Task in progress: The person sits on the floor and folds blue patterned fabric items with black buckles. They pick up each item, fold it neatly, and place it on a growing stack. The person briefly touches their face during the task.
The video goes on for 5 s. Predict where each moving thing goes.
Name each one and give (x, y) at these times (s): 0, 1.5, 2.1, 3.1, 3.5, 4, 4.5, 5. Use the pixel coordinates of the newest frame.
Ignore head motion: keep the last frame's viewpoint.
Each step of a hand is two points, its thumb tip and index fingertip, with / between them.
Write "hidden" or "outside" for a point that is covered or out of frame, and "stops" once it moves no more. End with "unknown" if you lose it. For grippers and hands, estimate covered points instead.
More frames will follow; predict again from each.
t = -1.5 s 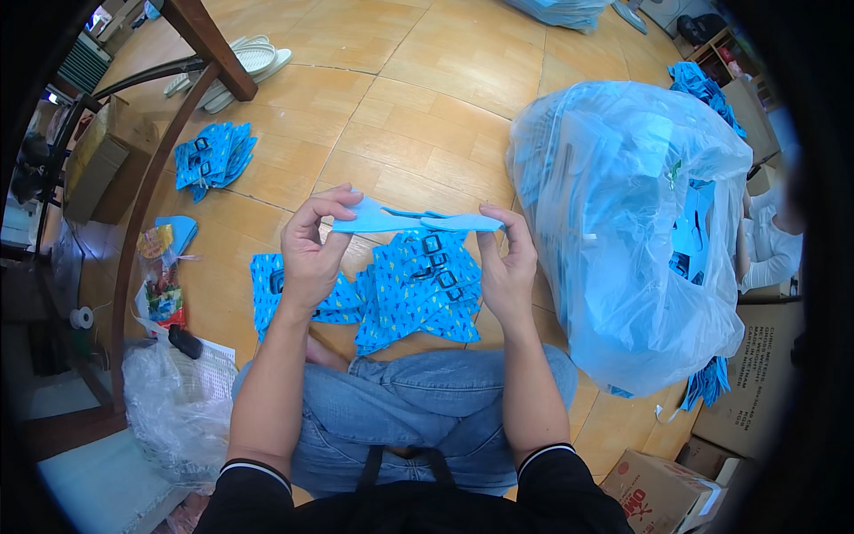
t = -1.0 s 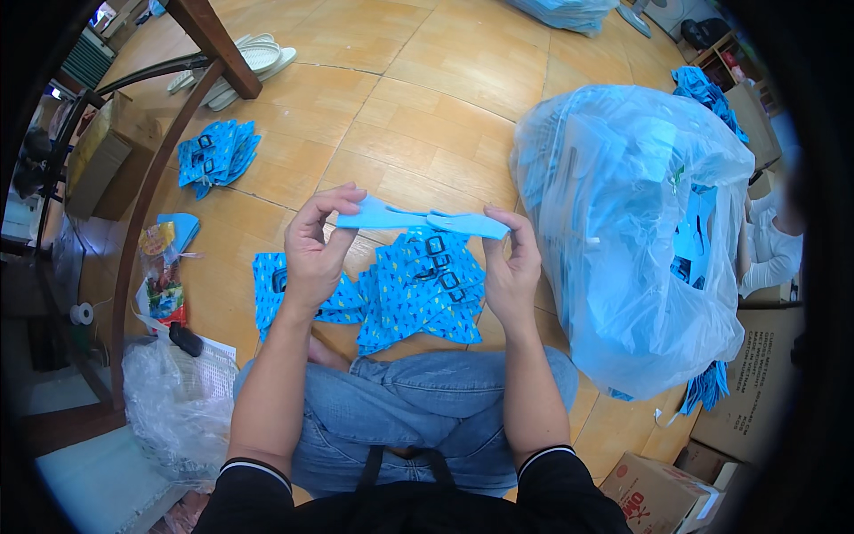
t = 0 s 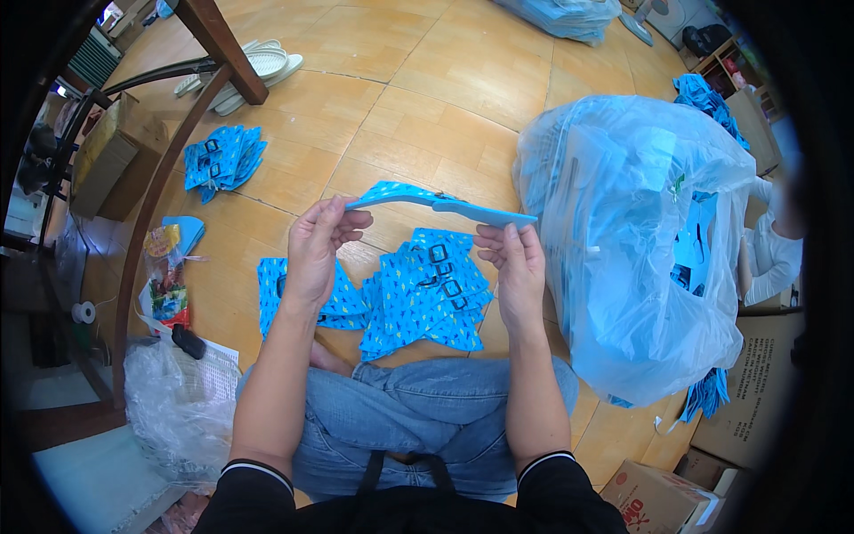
blue patterned fabric piece with black buckles: (434, 202) (459, 196) (290, 294) stops
blue patterned fabric piece with black buckles: (423, 295) (423, 295) (423, 295) (423, 295) (423, 295) (418, 294) (399, 269) (418, 249)
left hand: (332, 198)/(357, 201) (381, 218)/(369, 199) (482, 311)/(480, 300) unknown
right hand: (510, 224)/(493, 225) (522, 227)/(521, 213) (352, 287)/(362, 261) (444, 293)/(450, 272) (452, 287)/(455, 274) (457, 282)/(454, 266) (455, 280)/(445, 259) (480, 231)/(468, 224)

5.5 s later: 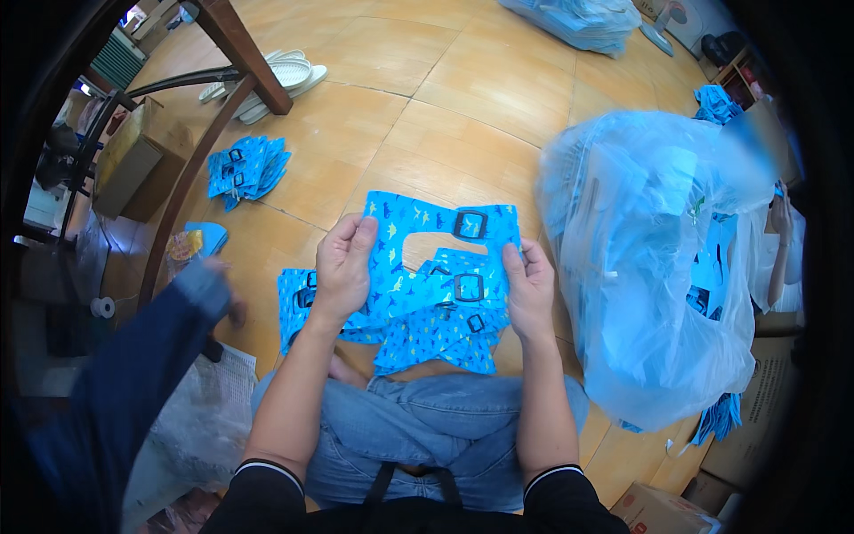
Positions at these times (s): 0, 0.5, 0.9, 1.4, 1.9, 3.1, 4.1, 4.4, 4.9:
blue patterned fabric piece with black buckles: (438, 258) (437, 275) (462, 284) (461, 293) (462, 294) (452, 295) (453, 307) (451, 295) (445, 297)
left hand: (370, 221)/(383, 229) (389, 235)/(399, 234) (454, 284)/(451, 255) (451, 283)/(447, 257) (452, 283)/(446, 273) (436, 272)/(440, 255) (438, 281)/(440, 272) (435, 274)/(437, 261) (423, 275)/(424, 266)
right hand: (508, 245)/(499, 240) (494, 263)/(476, 254) (482, 274)/(468, 263) (482, 279)/(464, 268) (485, 280)/(466, 270) (478, 286)/(467, 276) (478, 298)/(465, 277) (476, 287)/(465, 274) (467, 286)/(457, 273)

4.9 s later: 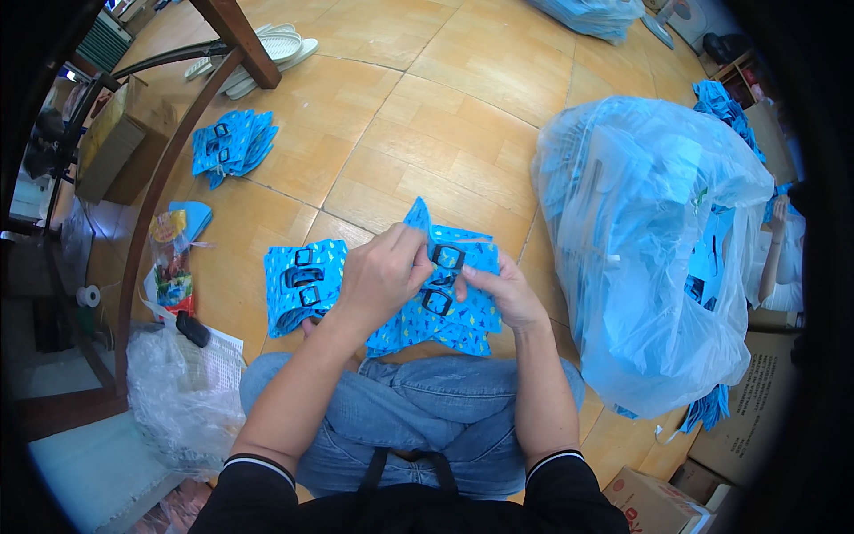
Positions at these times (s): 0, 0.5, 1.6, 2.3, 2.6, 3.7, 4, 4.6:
blue patterned fabric piece with black buckles: (444, 278) (454, 255) (448, 222) (452, 221) (442, 231) (430, 222) (436, 239) (443, 245)
left hand: (418, 253)/(420, 244) (393, 210)/(397, 204) (374, 208)/(374, 199) (373, 207)/(374, 196) (381, 207)/(385, 201) (377, 196)/(373, 173) (374, 198)/(373, 184) (444, 244)/(438, 219)
right hand: (465, 266)/(454, 251) (510, 239)/(491, 233) (509, 225)/(507, 214) (518, 228)/(520, 214) (513, 224)/(508, 213) (495, 232)/(487, 217) (502, 222)/(487, 228) (465, 246)/(447, 236)

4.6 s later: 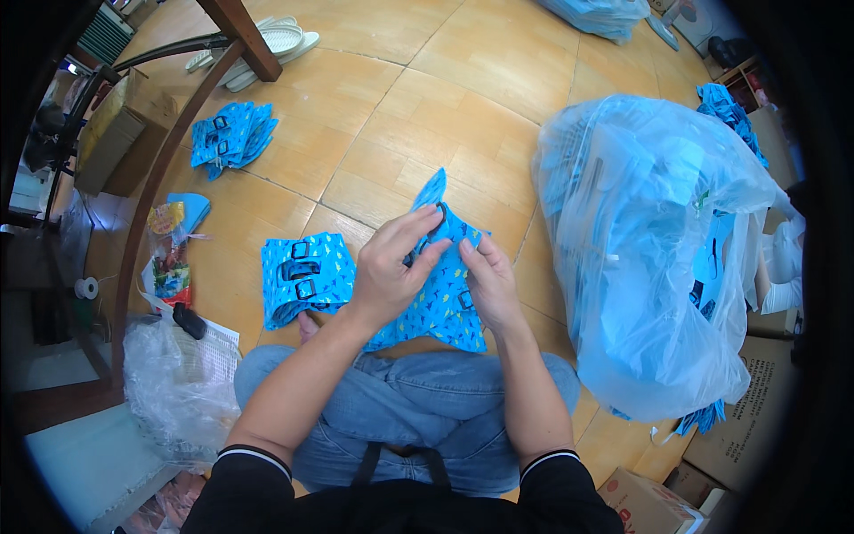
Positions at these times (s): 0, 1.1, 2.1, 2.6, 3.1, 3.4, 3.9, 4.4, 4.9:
blue patterned fabric piece with black buckles: (440, 240) (443, 246) (431, 187) (427, 187) (399, 198) (391, 185) (287, 285) (291, 274) (291, 274)
left hand: (441, 240)/(435, 214) (410, 214)/(416, 215) (373, 201)/(348, 169) (349, 200)/(345, 186) (322, 175)/(320, 164) (439, 253)/(444, 235) (470, 266)/(460, 256) (466, 237)/(465, 206) (401, 198)/(403, 178)
right hand: (462, 242)/(445, 231) (447, 254)/(434, 234) (492, 220)/(484, 217) (501, 218)/(495, 206) (481, 229)/(473, 220) (459, 231)/(454, 221) (374, 263)/(379, 257) (443, 302)/(459, 273) (455, 290)/(473, 262)

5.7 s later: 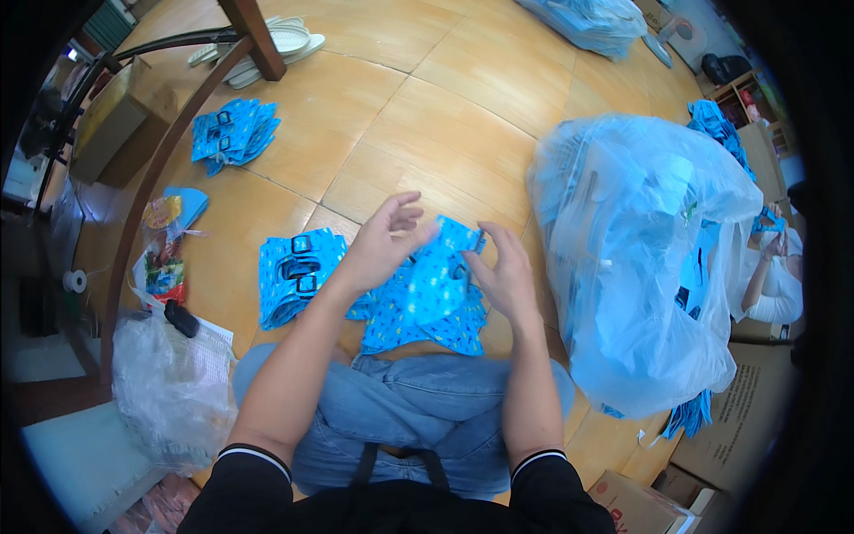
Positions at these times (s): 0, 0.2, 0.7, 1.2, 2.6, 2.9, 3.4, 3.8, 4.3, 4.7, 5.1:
blue patterned fabric piece with black buckles: (435, 270) (433, 249) (455, 221) (456, 222) (454, 223) (445, 232) (430, 260) (442, 261) (434, 264) (433, 260) (431, 257)
left hand: (422, 218)/(419, 201) (427, 229)/(435, 221) (392, 197)/(397, 202) (389, 201)/(388, 202) (394, 200)/(390, 200) (417, 215)/(403, 179) (438, 248)/(410, 227) (450, 273)/(429, 253) (443, 265)/(422, 247) (435, 255)/(413, 239) (427, 248)/(402, 237)
right hand: (468, 255)/(483, 228) (466, 239)/(491, 210) (513, 221)/(509, 215) (517, 220)/(512, 215) (513, 223)/(509, 217) (495, 231)/(494, 221) (465, 245)/(470, 235) (486, 235)/(479, 226) (510, 224)/(503, 218) (498, 233)/(484, 234) (506, 226)/(490, 228)

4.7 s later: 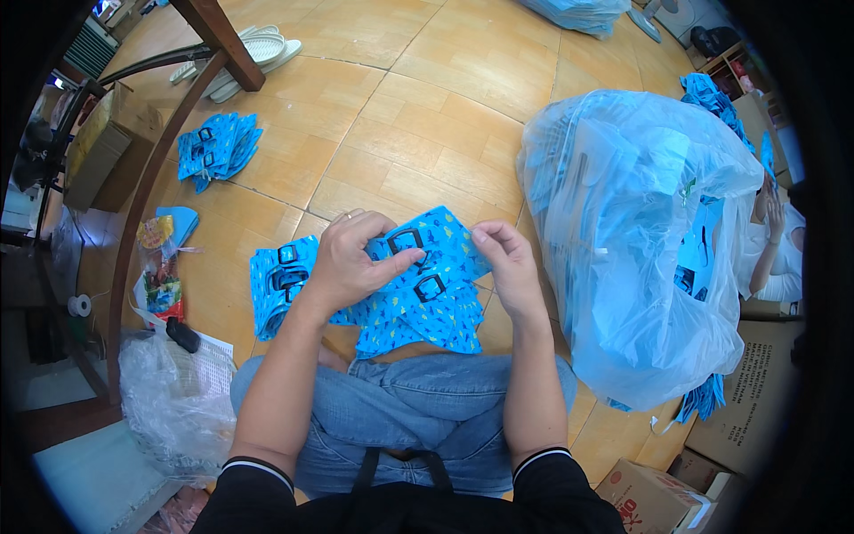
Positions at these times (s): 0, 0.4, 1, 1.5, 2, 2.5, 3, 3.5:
blue patterned fabric piece with black buckles: (419, 260) (416, 258) (426, 249) (416, 232) (412, 218) (411, 267) (413, 264) (424, 272)
left hand: (417, 257)/(394, 242) (409, 250)/(382, 240) (424, 261)/(406, 245) (397, 235)/(389, 227) (383, 221)/(382, 210) (381, 211)/(370, 195) (404, 222)/(392, 206) (424, 242)/(422, 225)
right hand: (484, 227)/(470, 229) (492, 219)/(476, 222) (469, 237)/(482, 210) (470, 245)/(464, 228) (469, 244)/(469, 225) (466, 255)/(466, 281) (457, 251)/(439, 259) (476, 243)/(447, 235)

